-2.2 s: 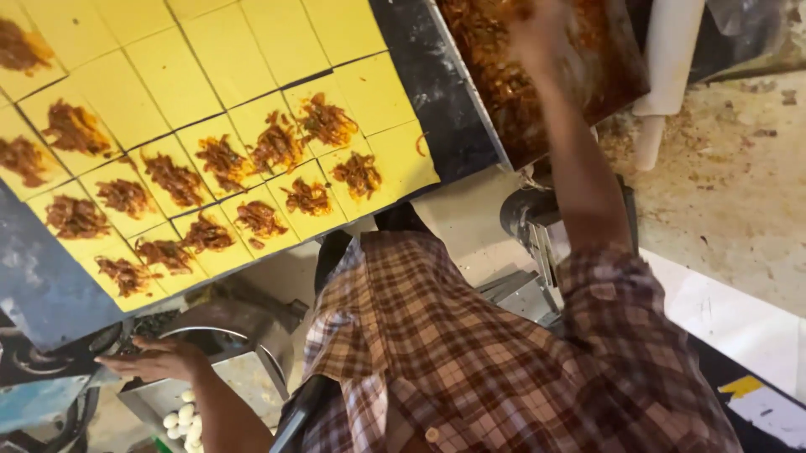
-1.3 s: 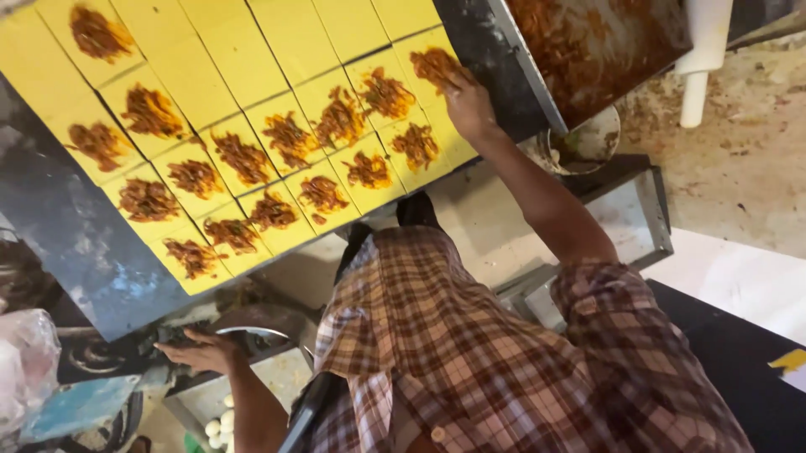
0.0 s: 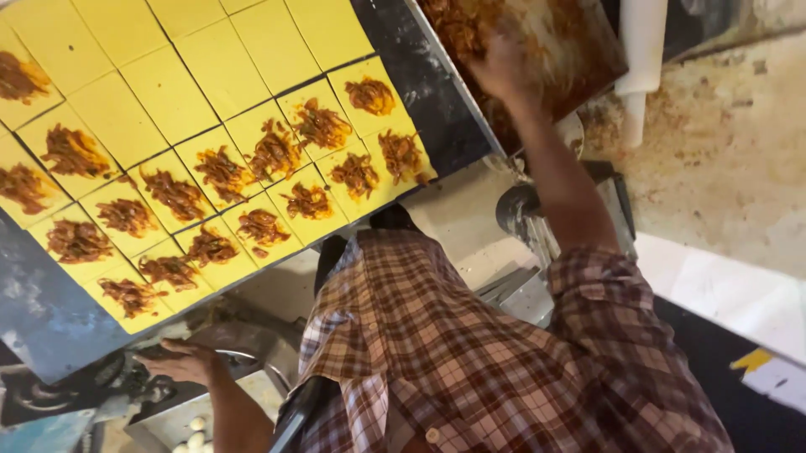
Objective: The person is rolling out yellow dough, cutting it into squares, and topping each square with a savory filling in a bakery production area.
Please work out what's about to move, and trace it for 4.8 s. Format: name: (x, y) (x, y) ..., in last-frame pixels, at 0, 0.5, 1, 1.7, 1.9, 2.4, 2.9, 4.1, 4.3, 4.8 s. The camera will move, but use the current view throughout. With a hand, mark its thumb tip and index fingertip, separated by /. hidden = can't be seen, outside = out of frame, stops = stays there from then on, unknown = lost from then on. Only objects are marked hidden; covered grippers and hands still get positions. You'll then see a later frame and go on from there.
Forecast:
rectangular metal filling tray: (526, 53) (526, 53) (526, 53) (526, 53) (526, 53) (526, 53) (526, 53) (526, 53) (526, 53) (513, 21)
left hand: (160, 339)/(132, 354) (162, 358)/(132, 381) (143, 349)/(106, 374) (121, 328)/(85, 348) (118, 322)/(81, 342) (150, 310)/(114, 327) (87, 324)/(48, 343) outside outside (13, 248)/outside
right hand: (467, 56)/(483, 20) outside (345, 34)/(319, 15) (341, 36)/outside (347, 59)/(354, 24) (447, 7)/outside outside unknown

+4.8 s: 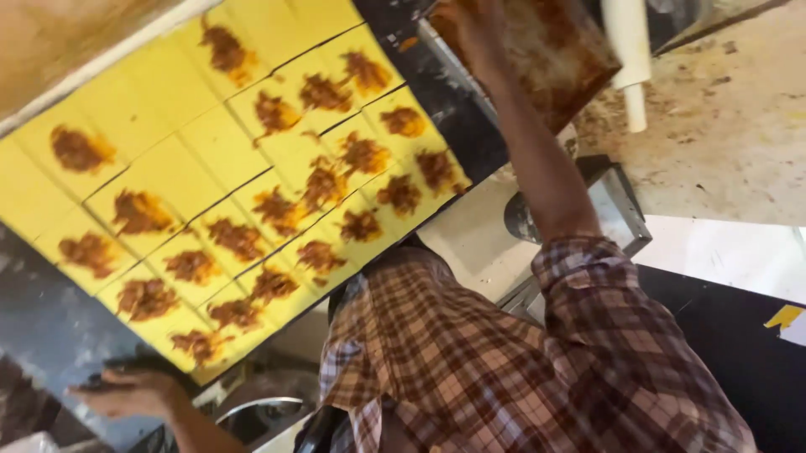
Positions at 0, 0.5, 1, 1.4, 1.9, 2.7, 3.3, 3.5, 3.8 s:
rectangular metal filling tray: (526, 53) (498, 47) (518, 47) (511, 37) stops
left hand: (101, 365)/(65, 384) (147, 341)/(105, 357) (108, 388)/(75, 414) (89, 390)/(59, 416) (77, 374)/(51, 396) (83, 374)/(50, 392) (72, 379)/(48, 397) (90, 377)/(58, 391) (84, 364)/(64, 384)
right hand: (451, 9)/outside (445, 50)/(449, 37) (482, 40)/(477, 23) (262, 10)/outside (290, 29)/(280, 18) (395, 11)/outside outside outside outside

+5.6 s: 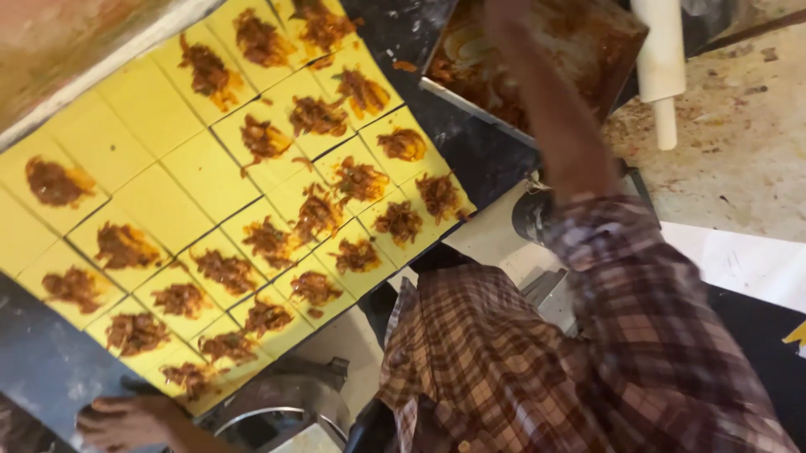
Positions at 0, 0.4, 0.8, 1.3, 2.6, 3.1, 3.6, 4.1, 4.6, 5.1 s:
rectangular metal filling tray: (535, 53) (512, 47) (446, 120) (446, 120) (446, 120) (541, 83) (506, 65) (452, 62) (410, 128) (410, 128)
left hand: (101, 411)/(80, 416) (111, 389)/(91, 405) (109, 382)/(89, 394) (121, 361)/(82, 361) (115, 364)/(83, 363) unknown
right hand: outside/(499, 1) (493, 38)/(489, 26) (359, 86)/(343, 81) (244, 176)/(221, 173) (167, 173)/(166, 189) (524, 59)/(526, 41) (508, 98)/(502, 88) (428, 49)/(413, 31) (26, 217)/(14, 206) (43, 179)/(42, 172)

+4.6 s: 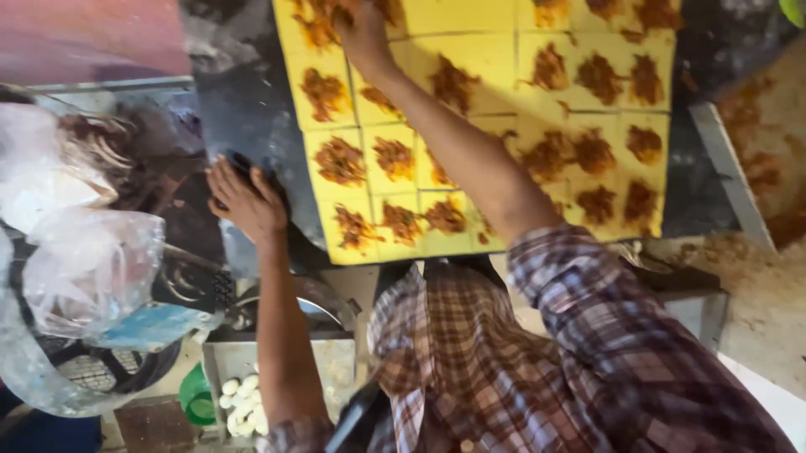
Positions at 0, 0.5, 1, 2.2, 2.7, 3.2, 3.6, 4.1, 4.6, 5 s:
rectangular metal filling tray: (762, 157) (762, 157) (762, 157) outside outside outside (778, 204) stops
right hand: (339, 26)/(337, 11) (365, 2)/outside (402, 37)/(415, 24) (796, 105)/outside (736, 178)/(748, 161) (767, 164)/(767, 155) (628, 138)/(615, 124) (489, 110)/(481, 88) (502, 100)/(497, 94) (456, 98)/(474, 60)

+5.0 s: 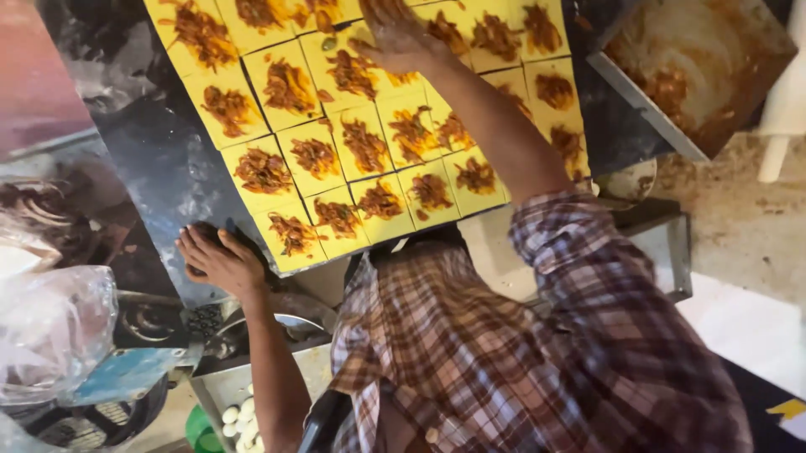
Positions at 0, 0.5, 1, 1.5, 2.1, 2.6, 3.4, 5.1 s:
rectangular metal filling tray: (695, 65) (695, 65) (684, 34) (697, 59) (697, 59) (697, 59) (689, 72) (691, 63)
left hand: (222, 227)/(188, 224) (207, 260)/(177, 262) (250, 256)/(213, 260) (223, 247)/(187, 254) (214, 223)/(177, 227) (217, 223)/(179, 228) (232, 228)/(205, 228) (567, 108)/(540, 95)
right hand: (358, 43)/outside (579, 18)/(579, 5) (639, 62)/(660, 39) outside outside (380, 49)/(372, 51) (619, 28)/(631, 14) (663, 180)/(663, 149)

